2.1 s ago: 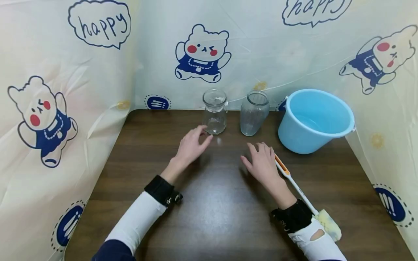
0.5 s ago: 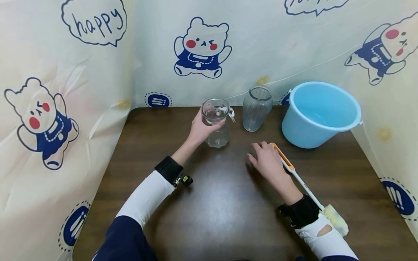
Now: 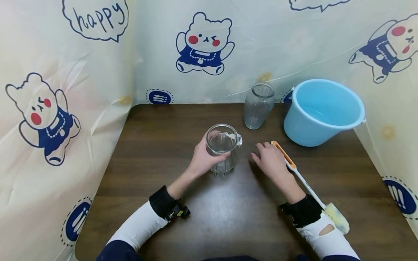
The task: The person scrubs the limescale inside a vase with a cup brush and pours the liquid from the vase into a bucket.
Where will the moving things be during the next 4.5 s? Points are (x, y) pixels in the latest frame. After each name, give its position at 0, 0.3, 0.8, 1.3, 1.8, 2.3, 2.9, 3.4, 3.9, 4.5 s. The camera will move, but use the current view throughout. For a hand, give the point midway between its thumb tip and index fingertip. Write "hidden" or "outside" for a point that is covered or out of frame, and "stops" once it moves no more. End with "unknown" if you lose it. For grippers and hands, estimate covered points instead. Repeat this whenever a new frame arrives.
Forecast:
clear glass vase with white ribbon: (222, 149) (227, 158) (228, 155) (230, 152) (231, 144) stops
sponge cup brush with white and orange handle: (309, 188) (309, 188) (309, 188) (309, 188) (309, 188) (309, 188) (304, 188) (302, 186) (295, 165) (281, 118)
left hand: (219, 142) (223, 151) (225, 149) (227, 145) (228, 139) (229, 136) (226, 138) (209, 148) (205, 150) (204, 153)
right hand: (248, 151) (249, 151) (249, 151) (251, 151) (251, 152) (252, 149) (273, 153) (280, 163) (273, 141) (273, 97)

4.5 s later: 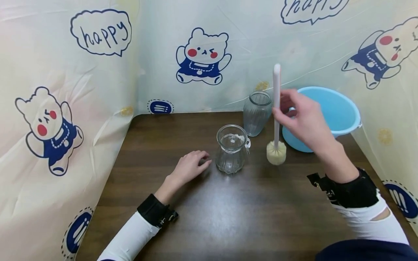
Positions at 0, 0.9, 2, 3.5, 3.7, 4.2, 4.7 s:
sponge cup brush with white and orange handle: (277, 123) (253, 85) (235, 124) (243, 131) (244, 133) (237, 142) (237, 142)
left hand: (204, 160) (204, 162) (203, 164) (203, 164) (203, 163) (208, 156) (215, 146)
right hand: (269, 103) (246, 62) (226, 110) (249, 111) (253, 109) (254, 111) (250, 110)

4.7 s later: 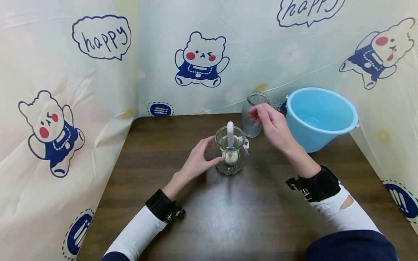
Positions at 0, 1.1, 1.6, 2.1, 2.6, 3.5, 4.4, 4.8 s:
sponge cup brush with white and orange handle: (231, 144) (233, 139) (238, 137) (237, 138) (237, 136) (236, 125) (234, 119) (230, 128)
left hand: (214, 147) (228, 142) stops
right hand: (247, 111) (219, 131) (237, 115) (238, 116) (239, 114) (238, 107) (224, 97) (215, 105)

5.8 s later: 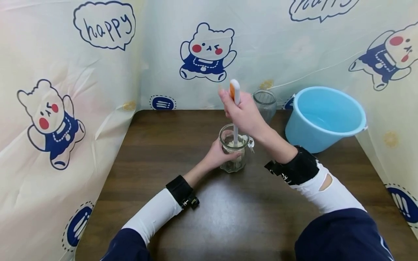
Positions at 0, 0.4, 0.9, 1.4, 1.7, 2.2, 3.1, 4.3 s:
sponge cup brush with white and orange handle: (236, 125) (242, 116) (241, 119) (245, 130) (248, 126) (247, 122) (243, 128) (245, 123)
right hand: (216, 103) (227, 92) (227, 94) (239, 102) (246, 99) (243, 97) (242, 103) (236, 103)

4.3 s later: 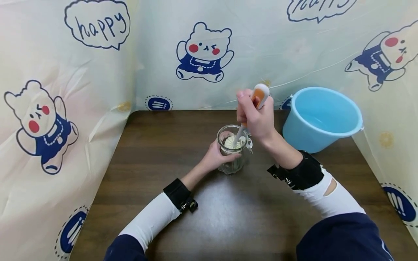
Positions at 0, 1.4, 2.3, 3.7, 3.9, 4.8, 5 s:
sponge cup brush with white and orange handle: (244, 125) (237, 136) (242, 132) (247, 127) (242, 137) (247, 123) (243, 127)
right hand: (235, 105) (220, 112) (232, 103) (243, 102) (238, 110) (244, 97) (242, 100)

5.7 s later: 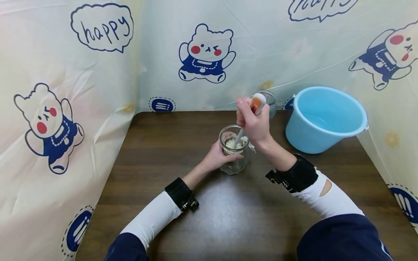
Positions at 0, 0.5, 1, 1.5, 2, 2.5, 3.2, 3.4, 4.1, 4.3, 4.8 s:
sponge cup brush with white and orange handle: (242, 130) (237, 134) (234, 139) (236, 136) (239, 129) (239, 125) (242, 132) (242, 135) (244, 127) (240, 133) (239, 130)
right hand: (237, 108) (220, 111) (214, 117) (216, 115) (223, 109) (224, 107) (235, 107) (235, 109) (239, 105) (233, 110) (234, 107)

